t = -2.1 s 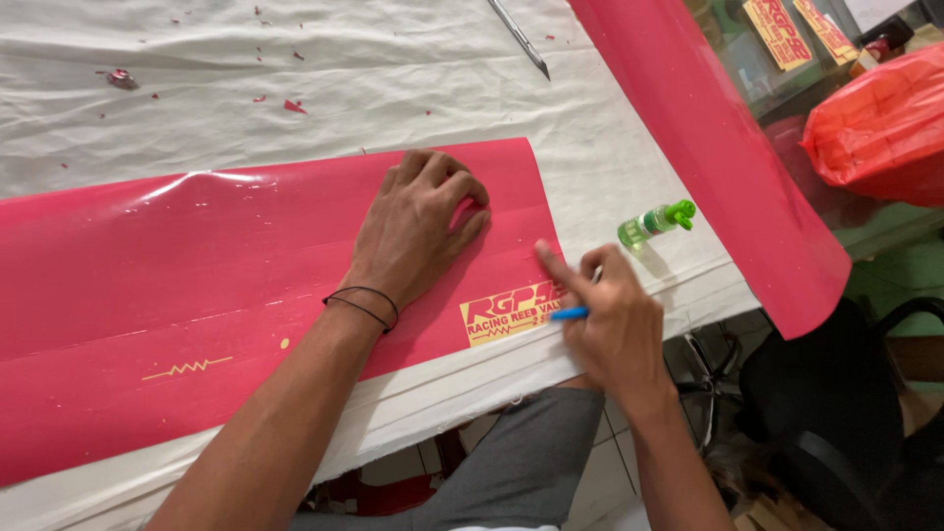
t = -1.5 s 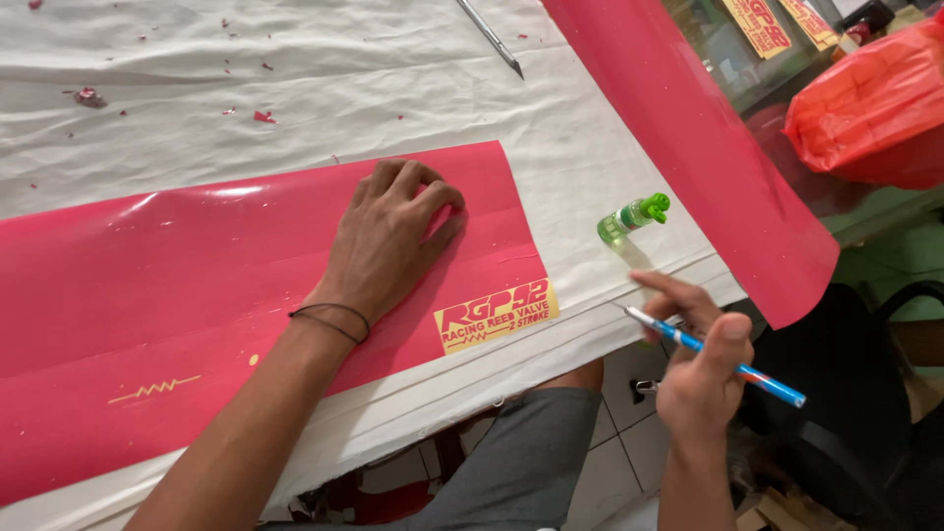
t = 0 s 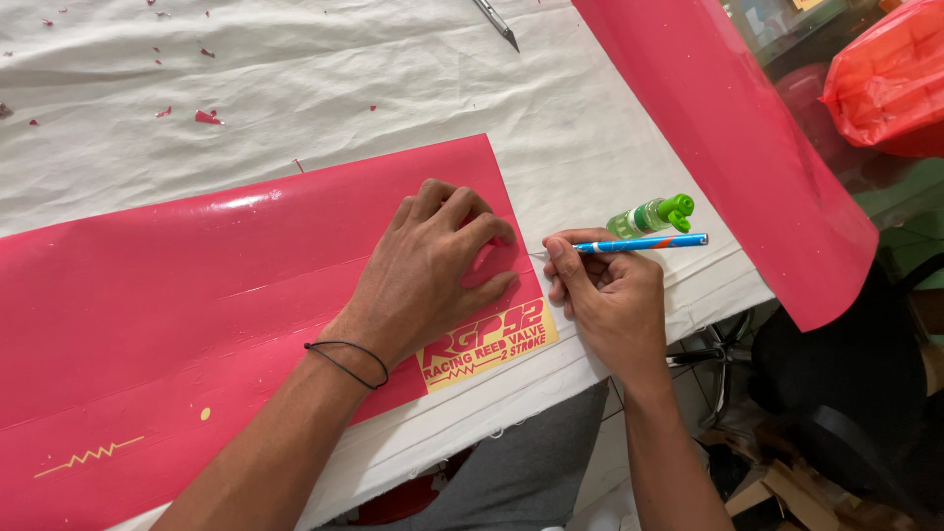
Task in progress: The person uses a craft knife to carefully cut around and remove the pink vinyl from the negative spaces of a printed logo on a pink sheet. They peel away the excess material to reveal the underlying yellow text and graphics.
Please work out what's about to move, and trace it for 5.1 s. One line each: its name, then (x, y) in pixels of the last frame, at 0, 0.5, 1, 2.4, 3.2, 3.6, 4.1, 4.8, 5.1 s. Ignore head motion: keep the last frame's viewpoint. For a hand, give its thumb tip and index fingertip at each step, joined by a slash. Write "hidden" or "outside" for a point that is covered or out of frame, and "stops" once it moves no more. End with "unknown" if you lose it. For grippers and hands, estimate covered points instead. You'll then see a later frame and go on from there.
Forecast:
blue craft knife: (625, 245) (627, 244) (631, 247) (636, 256) (639, 261) (633, 268) (626, 273) stops
strip of excess pink vinyl with white underside: hidden hidden hidden (530, 278) (524, 287) (524, 291) stops
left hand: (506, 279)/(504, 243) (506, 279)/(510, 249) (508, 279)/(507, 249) (510, 280)/(501, 275) stops
right hand: (556, 242)/(546, 250) (555, 242)/(548, 250) (558, 243)/(547, 251) (562, 251)/(552, 259) (563, 255)/(556, 261) (565, 263)/(561, 278) (559, 263)/(556, 277) (557, 268)/(555, 280) (559, 270)/(557, 284)

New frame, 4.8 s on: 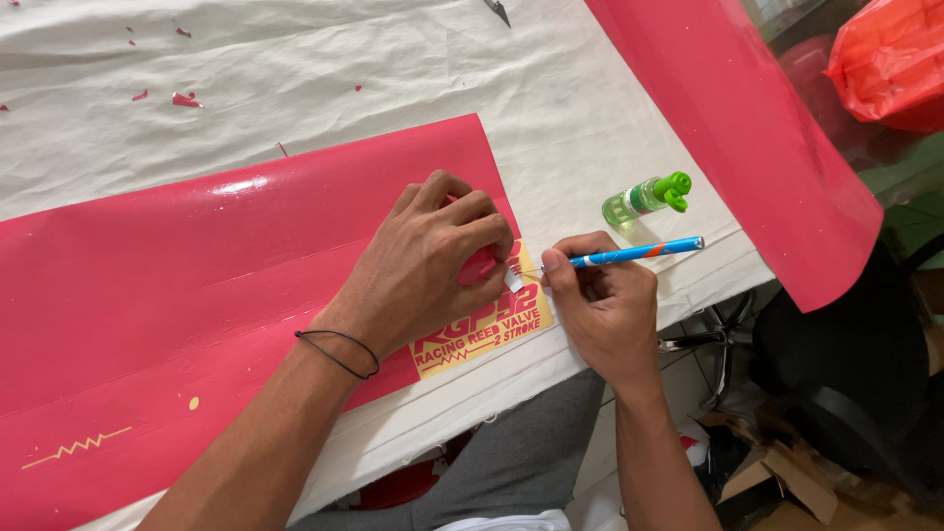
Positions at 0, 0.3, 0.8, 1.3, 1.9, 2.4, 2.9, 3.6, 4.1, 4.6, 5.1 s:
strip of excess pink vinyl with white underside: (512, 280) (512, 280) (511, 280) (510, 281) (509, 280) (504, 280) (500, 281) (494, 280) stops
left hand: (502, 268)/(494, 260) (501, 268)/(493, 259) (502, 269)/(492, 262) (503, 269)/(492, 259) (501, 260)/(495, 257) (497, 265)/(490, 264) (492, 266)/(487, 265) (489, 269)/(481, 266) (489, 267)/(478, 266) (488, 269)/(475, 270) (483, 278)/(473, 273)
right hand: (551, 250)/(548, 263) (552, 253)/(551, 268) (546, 255)/(546, 267) (551, 253)/(551, 267) (553, 259)/(553, 272) (550, 258)/(552, 273) (543, 262)/(545, 272) (548, 251)/(547, 253) (540, 241)/(538, 245) (533, 258)/(527, 259) (550, 257)/(551, 269)

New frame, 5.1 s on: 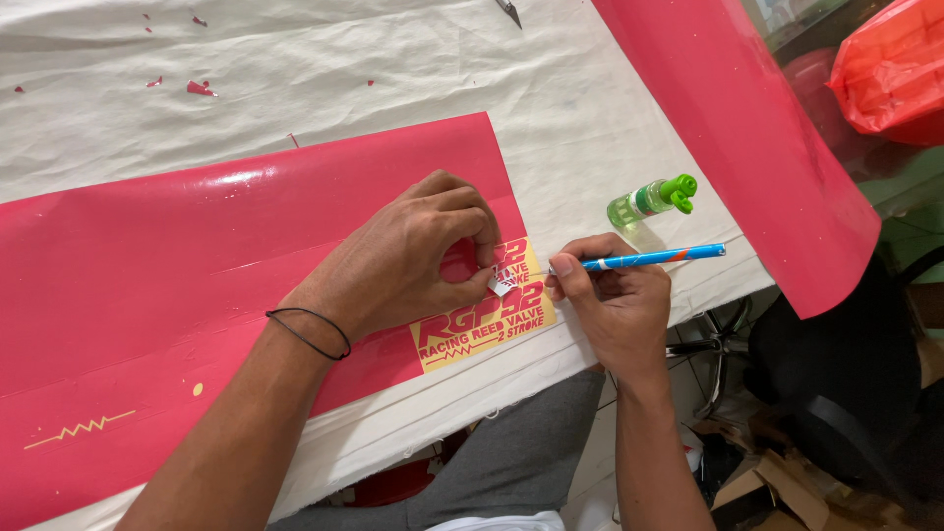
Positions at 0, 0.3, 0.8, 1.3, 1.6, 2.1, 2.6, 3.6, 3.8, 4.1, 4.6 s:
blue craft knife: (636, 261) (622, 265) (619, 267) (613, 270) (611, 270) (613, 272) (606, 277) (603, 275) (603, 273) (604, 274) (622, 314)
strip of excess pink vinyl with white underside: (501, 282) (501, 282) (492, 280) (489, 278) (489, 278) (484, 279) (489, 282) (489, 282) (486, 282) stops
left hand: (491, 273)/(482, 268) (491, 271)/(483, 267) (484, 274)/(477, 266) (474, 274)/(474, 264) (470, 274)/(474, 264) (460, 272)/(469, 265) (470, 275)/(469, 264) stops
right hand: (557, 255)/(558, 267) (546, 261)/(545, 266) (544, 264)/(541, 272) (541, 267)/(539, 274) (538, 269)/(537, 279) (539, 270)/(540, 277) (532, 270)/(528, 274) (531, 270)/(529, 274) (531, 270)/(529, 276) (532, 271)/(529, 275) (547, 285)/(530, 269)

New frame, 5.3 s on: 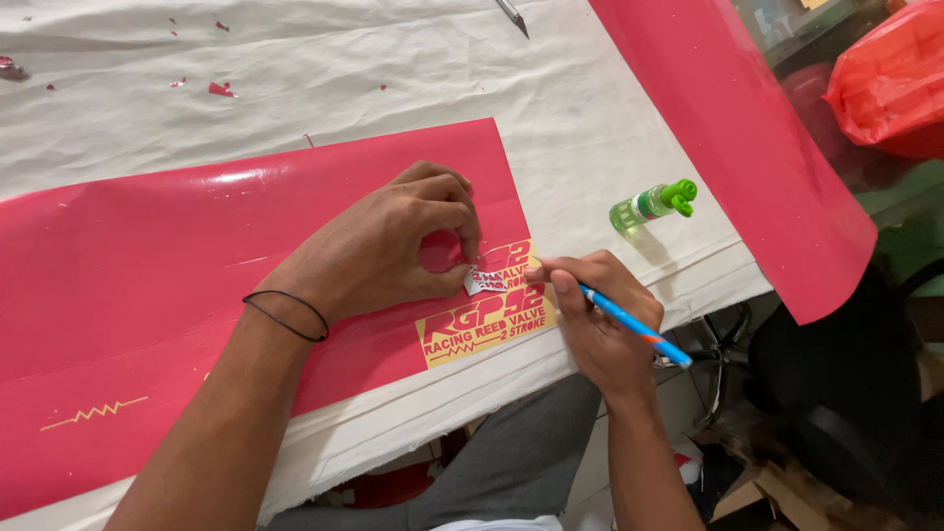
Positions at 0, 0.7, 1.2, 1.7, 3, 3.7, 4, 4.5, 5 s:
blue craft knife: (619, 316) (605, 294) stops
left hand: (466, 274)/(466, 265) (467, 275)/(466, 264) (459, 276)/(463, 268) (461, 273)/(460, 267) (465, 284)/(491, 235) (466, 287)/(489, 237) (467, 287)/(493, 243) (466, 286)/(491, 251) (481, 293)/(498, 283)
right hand: (562, 274)/(548, 268) (538, 276)/(528, 280) stops

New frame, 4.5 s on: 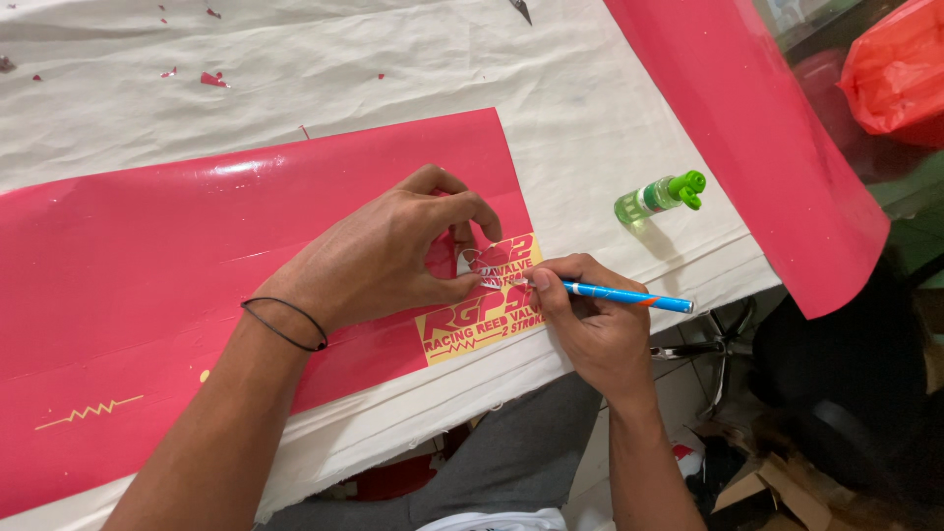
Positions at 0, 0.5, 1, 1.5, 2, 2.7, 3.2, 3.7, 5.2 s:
left hand: (466, 281)/(492, 245) (481, 288)/(499, 277) (494, 295)/(505, 281) (489, 298)/(508, 274) (474, 293)/(502, 241) (476, 287)/(500, 240) (472, 290)/(498, 238) (467, 293)/(498, 238) (469, 288)/(470, 273)
right hand: (539, 271)/(529, 279) (538, 269)/(527, 281) (539, 271)/(528, 282) (537, 272)/(527, 284) (539, 269)/(529, 278) (535, 279)/(525, 278) (536, 276)/(527, 278) (536, 278)/(528, 278) (542, 262)/(535, 257)

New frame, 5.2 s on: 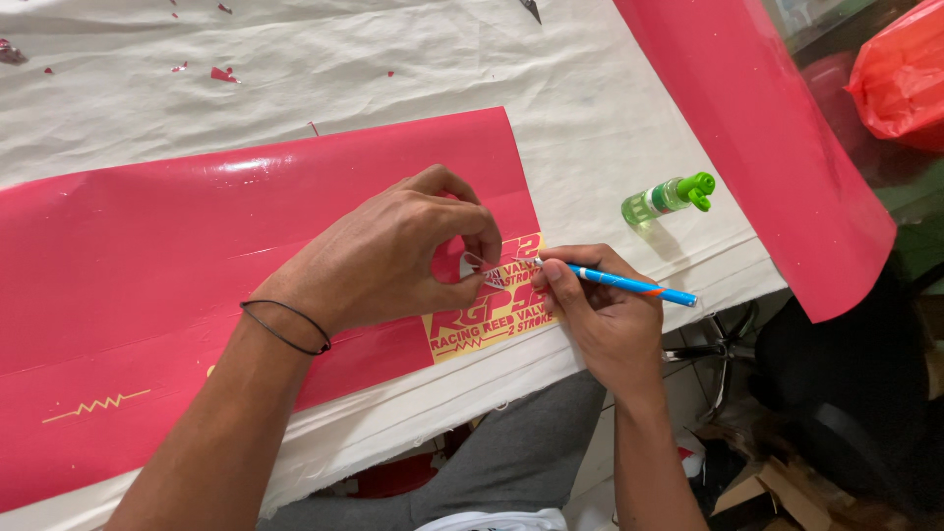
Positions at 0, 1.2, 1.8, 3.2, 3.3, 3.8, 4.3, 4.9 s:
blue craft knife: (617, 282) (616, 281) (609, 289) (602, 297) (609, 299) (604, 297) (608, 295) (600, 301)
left hand: (478, 287)/(479, 272) (486, 287)/(474, 265) (483, 290)/(474, 284) (460, 288)/(464, 275) stops
right hand: (551, 262)/(544, 257) (552, 261)/(541, 255) (541, 276)/(532, 265) (535, 284)/(531, 283) (540, 283)/(534, 282) (538, 281)/(531, 280) (540, 280)/(531, 278) (530, 287)/(525, 282)

